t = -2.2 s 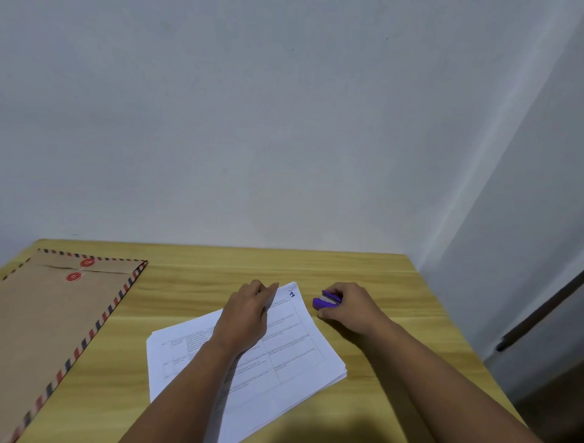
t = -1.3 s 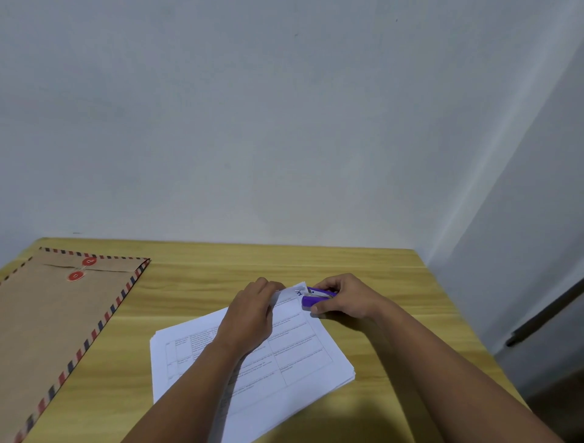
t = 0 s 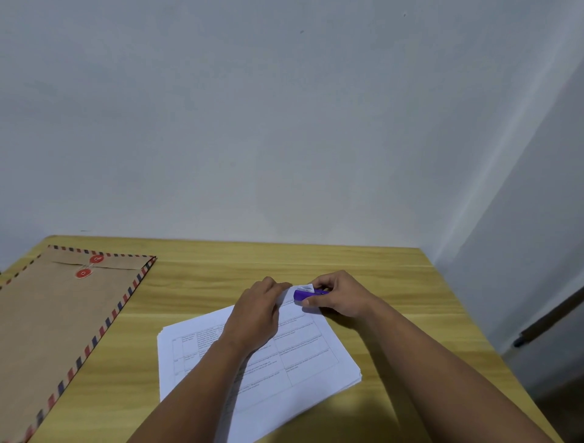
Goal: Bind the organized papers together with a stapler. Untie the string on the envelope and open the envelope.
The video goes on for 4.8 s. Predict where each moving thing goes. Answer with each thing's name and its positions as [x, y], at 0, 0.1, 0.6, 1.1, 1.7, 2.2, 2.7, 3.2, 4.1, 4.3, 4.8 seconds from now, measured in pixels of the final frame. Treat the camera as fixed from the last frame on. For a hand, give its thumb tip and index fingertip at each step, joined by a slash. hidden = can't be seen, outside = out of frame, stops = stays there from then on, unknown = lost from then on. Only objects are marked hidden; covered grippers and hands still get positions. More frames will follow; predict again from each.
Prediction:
purple stapler: [312, 294] [312, 293] [332, 288] [406, 309] [406, 309] [406, 309] [406, 309] [406, 309] hidden hidden hidden
stack of white printed papers: [257, 360] [257, 360] [266, 358] [303, 356] [289, 364] [243, 330] stops
brown string-tie envelope with striped border: [55, 324] [55, 324] [55, 324] [55, 324] [55, 324] [61, 338] [86, 348] [119, 380] [147, 372] stops
left hand: [271, 307]/[290, 285] [271, 307]/[289, 285] [279, 306]/[298, 289] [323, 309]/[332, 296] [263, 317]/[244, 289] [48, 297]/[37, 277] [48, 315]/[35, 290] [89, 350]/[74, 324] [84, 305]/[92, 283] stops
right hand: [304, 305]/[306, 298] [304, 304]/[307, 298] [323, 301]/[327, 292] [362, 301]/[362, 290] [326, 314]/[337, 294] [141, 278]/[156, 268] [82, 304]/[117, 268] [124, 336]/[153, 295] [136, 293]/[140, 295] [139, 289]/[145, 291] [117, 318]/[122, 317]

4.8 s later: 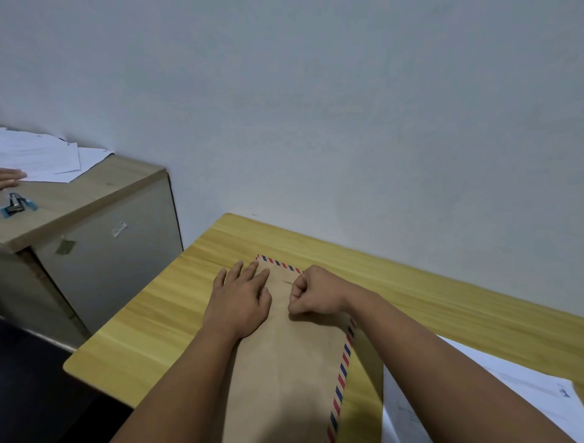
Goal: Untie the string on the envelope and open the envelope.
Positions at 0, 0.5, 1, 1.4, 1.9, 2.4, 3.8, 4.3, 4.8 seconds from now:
right hand: [293, 311]/[296, 310] [320, 254]/[312, 257] [305, 255]/[305, 258] [314, 304]/[330, 306] [305, 305]/[320, 296] [279, 281]/[280, 291] [320, 263]/[321, 269] [283, 295]/[285, 301] [305, 268]/[305, 274]

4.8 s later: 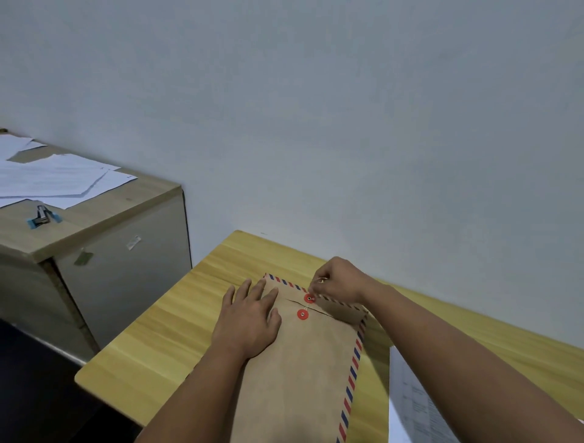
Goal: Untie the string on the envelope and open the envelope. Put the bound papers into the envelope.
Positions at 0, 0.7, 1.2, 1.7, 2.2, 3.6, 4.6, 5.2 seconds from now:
stack of white printed papers: [418, 406] [418, 406] [418, 406] [418, 406] [418, 406] outside outside outside
brown string-tie envelope with striped border: [293, 378] [291, 379] [291, 380] [292, 373] [283, 370] [261, 367] [252, 367] [247, 372]
left hand: [275, 308]/[275, 287] [275, 308]/[275, 286] [274, 309]/[275, 288] [275, 309]/[275, 298] [296, 331]/[295, 290] [350, 378]/[363, 375] [343, 379]/[345, 339] [345, 381]/[356, 331]
right hand: [312, 289]/[312, 295] [313, 297]/[320, 306] [294, 293]/[295, 299] [335, 286]/[335, 289] [334, 299]/[341, 309] outside outside outside

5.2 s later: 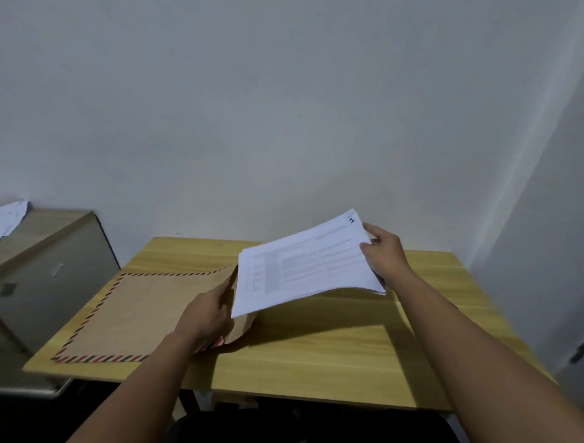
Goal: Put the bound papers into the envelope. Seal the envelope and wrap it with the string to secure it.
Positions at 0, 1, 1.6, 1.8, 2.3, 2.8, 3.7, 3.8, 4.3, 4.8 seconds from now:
stack of white printed papers: [306, 264] [275, 284] [265, 293] [259, 296] hidden hidden hidden hidden hidden hidden
brown string-tie envelope with striped border: [155, 312] [166, 315] [171, 307] [178, 305] [184, 304] [189, 312] [287, 319] [286, 321] [283, 325] [288, 325]
left hand: [228, 301]/[234, 270] [243, 294]/[243, 278] [243, 294]/[245, 272] [246, 298]/[250, 270] [248, 296]/[251, 268] [258, 299]/[259, 276] [273, 287]/[263, 277] [275, 288]/[262, 278] [275, 283]/[270, 265] [275, 289]/[268, 273]
right hand: [369, 246]/[363, 223] [317, 264]/[312, 240] [292, 287]/[279, 270] [273, 294]/[260, 277] [256, 297]/[243, 290] [268, 313]/[268, 301] [283, 263]/[286, 266] [283, 271]/[285, 270] [303, 270]/[299, 269] [305, 273]/[305, 269]

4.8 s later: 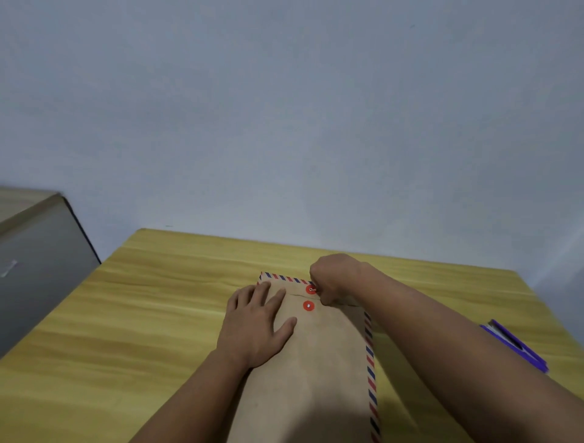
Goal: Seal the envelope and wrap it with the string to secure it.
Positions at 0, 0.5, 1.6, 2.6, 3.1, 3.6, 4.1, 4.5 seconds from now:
left hand: [293, 318]/[282, 291] [292, 316]/[282, 286] [292, 316]/[280, 290] [282, 313]/[277, 291] stops
right hand: [330, 293]/[332, 289] [322, 283]/[322, 279] [338, 240]/[335, 255] [314, 315]/[310, 312] [298, 294]/[299, 294] [324, 279]/[331, 285] [320, 273]/[323, 277] [334, 286]/[338, 286]

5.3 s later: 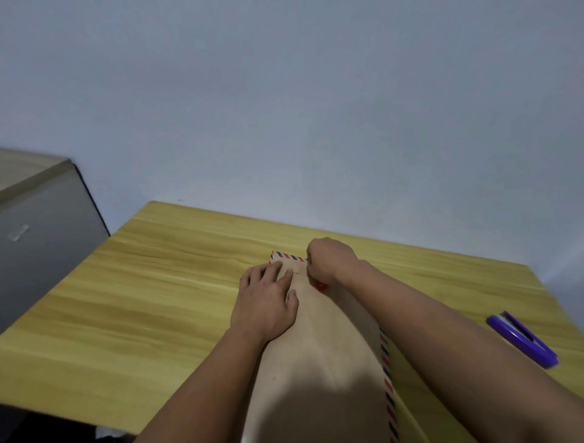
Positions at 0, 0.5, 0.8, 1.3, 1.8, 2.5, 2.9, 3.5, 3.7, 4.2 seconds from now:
right hand: [319, 268]/[317, 267] [335, 284]/[335, 286] [329, 301]/[330, 302] [307, 262]/[308, 262] [335, 258]/[339, 262] [322, 304]/[326, 305] [296, 277]/[294, 279] [336, 275]/[334, 278] [348, 287]/[346, 294] [344, 299]/[338, 297]

